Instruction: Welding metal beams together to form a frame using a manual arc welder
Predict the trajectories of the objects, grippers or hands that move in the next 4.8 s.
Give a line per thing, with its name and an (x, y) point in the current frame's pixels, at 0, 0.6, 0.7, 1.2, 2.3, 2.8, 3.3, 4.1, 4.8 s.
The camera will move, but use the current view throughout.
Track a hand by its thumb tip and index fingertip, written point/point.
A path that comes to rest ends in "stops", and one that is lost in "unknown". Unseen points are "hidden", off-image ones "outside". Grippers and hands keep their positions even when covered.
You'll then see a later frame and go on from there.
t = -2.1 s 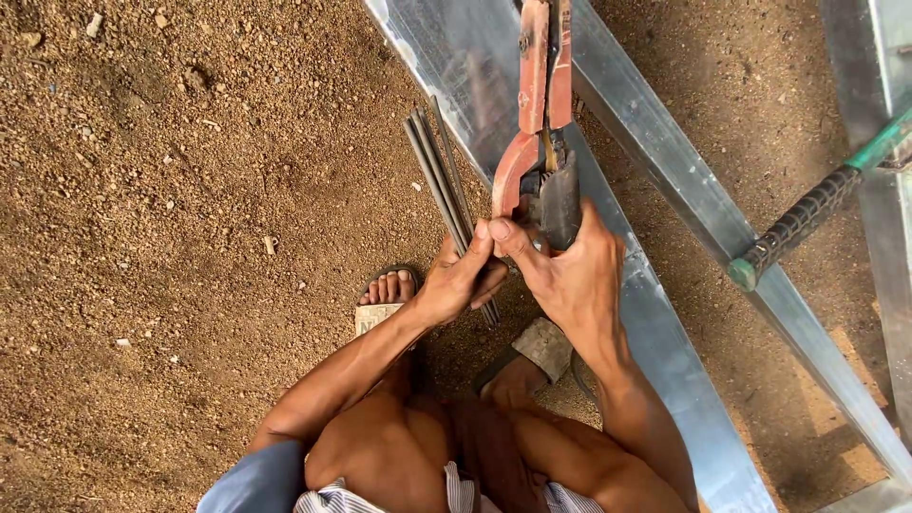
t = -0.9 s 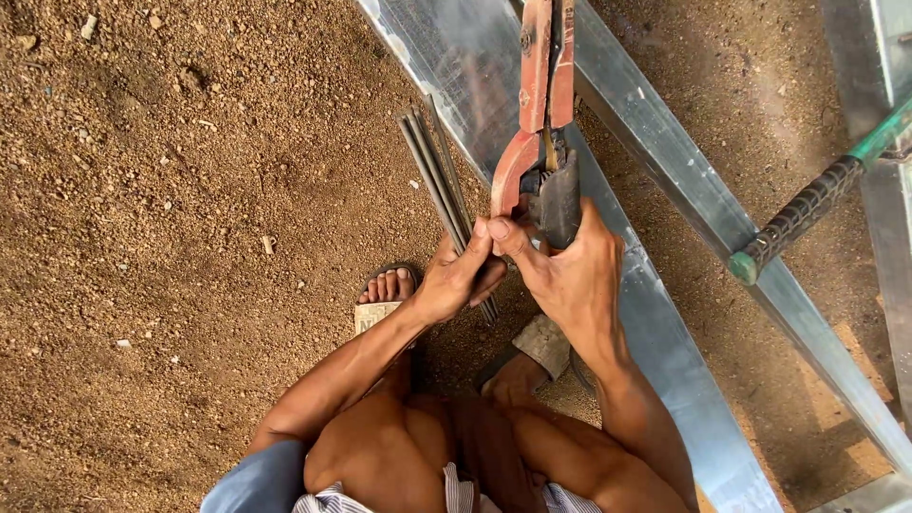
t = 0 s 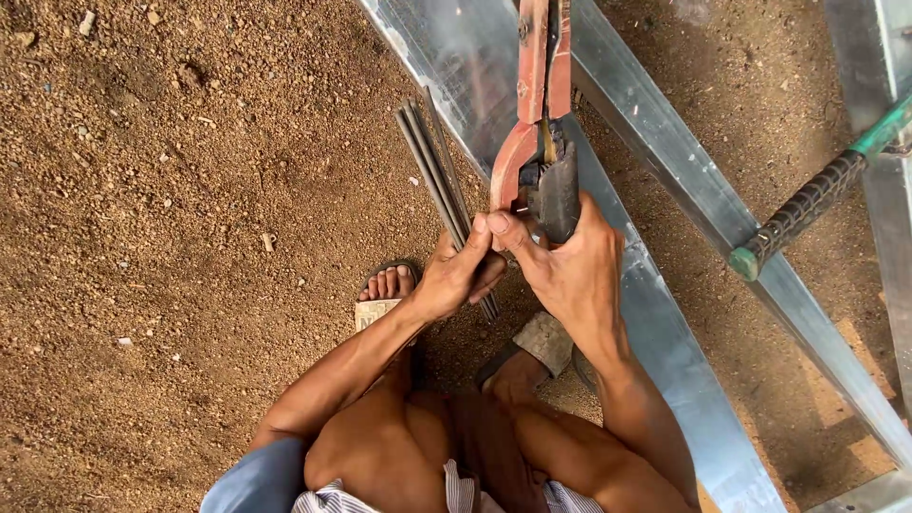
red electrode holder: (540, 134) (539, 140) (541, 137) (536, 133) (538, 137) (535, 135) (541, 139) (560, 143) (555, 127)
left hand: (476, 232)/(507, 232) (476, 237)/(509, 233) (475, 236)/(508, 231) (474, 232)/(503, 234) (475, 241)/(507, 237) (476, 234)/(507, 239) (475, 237)/(501, 243) (483, 233)/(505, 247) (487, 213)/(512, 236)

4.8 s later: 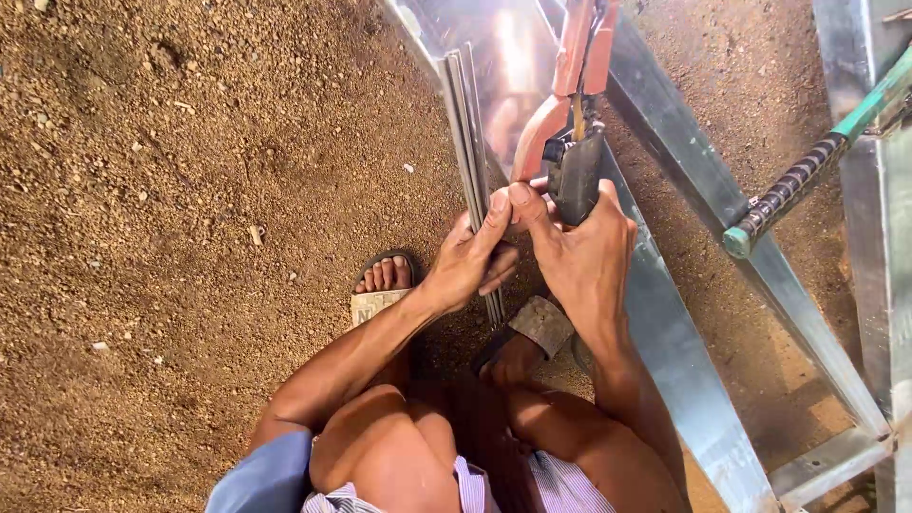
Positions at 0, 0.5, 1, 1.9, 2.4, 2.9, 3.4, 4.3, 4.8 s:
red electrode holder: (573, 111) (640, 137) (656, 135) (493, 189) (500, 131) (457, 105) (449, 108) (448, 112) (445, 105)
bundle of welding rods: (475, 182) (469, 184) (419, 33) outside (277, 40) (302, 61) (294, 42) (289, 39) (294, 33)
left hand: (503, 200)/(527, 222) (503, 189)/(536, 215) outside/(479, 61) outside/(322, 95) (310, 32)/(354, 122) (351, 101)/(359, 156) (347, 81)/(359, 138) (336, 70)/(357, 125) (336, 67)/(361, 120)
right hand: (521, 184)/(559, 200) (579, 217)/(581, 206) (617, 229)/(590, 224) (438, 258)/(368, 216) (390, 158)/(399, 173) (365, 136)/(411, 166) (359, 139)/(404, 169) stops

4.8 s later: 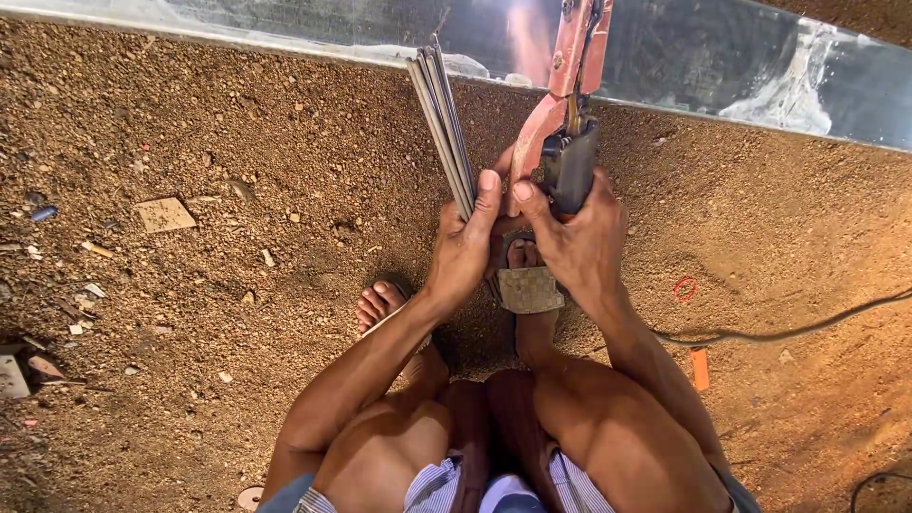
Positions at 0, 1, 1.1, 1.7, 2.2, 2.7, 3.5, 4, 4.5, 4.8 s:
left hand: (507, 170)/(534, 181) (505, 171)/(529, 173) (506, 172)/(529, 172) (502, 175)/(525, 170) (502, 175)/(525, 165) (504, 177)/(524, 162) (504, 177)/(522, 155) (501, 176)/(517, 149) (512, 174)/(520, 151) (501, 179)/(512, 158)

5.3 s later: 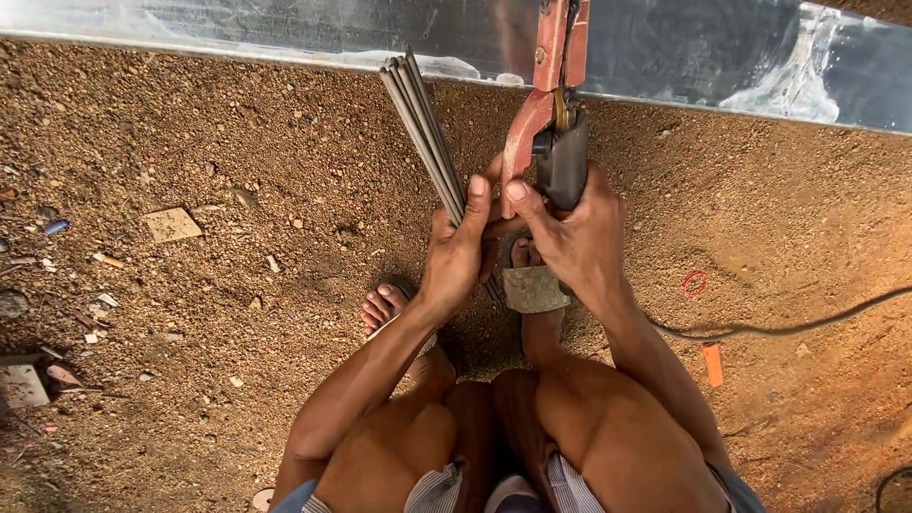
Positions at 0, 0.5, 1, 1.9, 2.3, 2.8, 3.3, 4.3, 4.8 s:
left hand: (482, 182)/(503, 157) (496, 173)/(496, 167) (487, 177)/(501, 168) (475, 180)/(505, 167) (447, 173)/(493, 160) (492, 179)/(506, 168) (474, 184)/(502, 172) (459, 189)/(494, 171) (470, 185)/(495, 177)

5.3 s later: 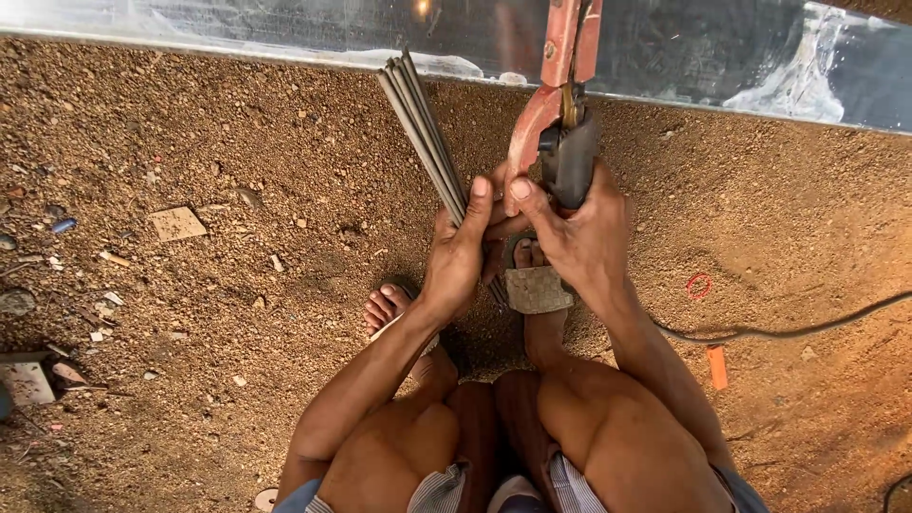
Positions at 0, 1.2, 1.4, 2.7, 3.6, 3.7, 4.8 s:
red electrode holder: (564, 100) (676, 119) (683, 140) hidden hidden hidden outside
bundle of welding rods: (443, 175) (393, 206) (285, 230) hidden hidden hidden outside
left hand: (476, 189)/(502, 175) (410, 227)/(411, 226) (307, 256)/(320, 244) unknown
right hand: (528, 186)/(558, 173) (635, 193)/(636, 144) (685, 175)/(641, 148) unknown

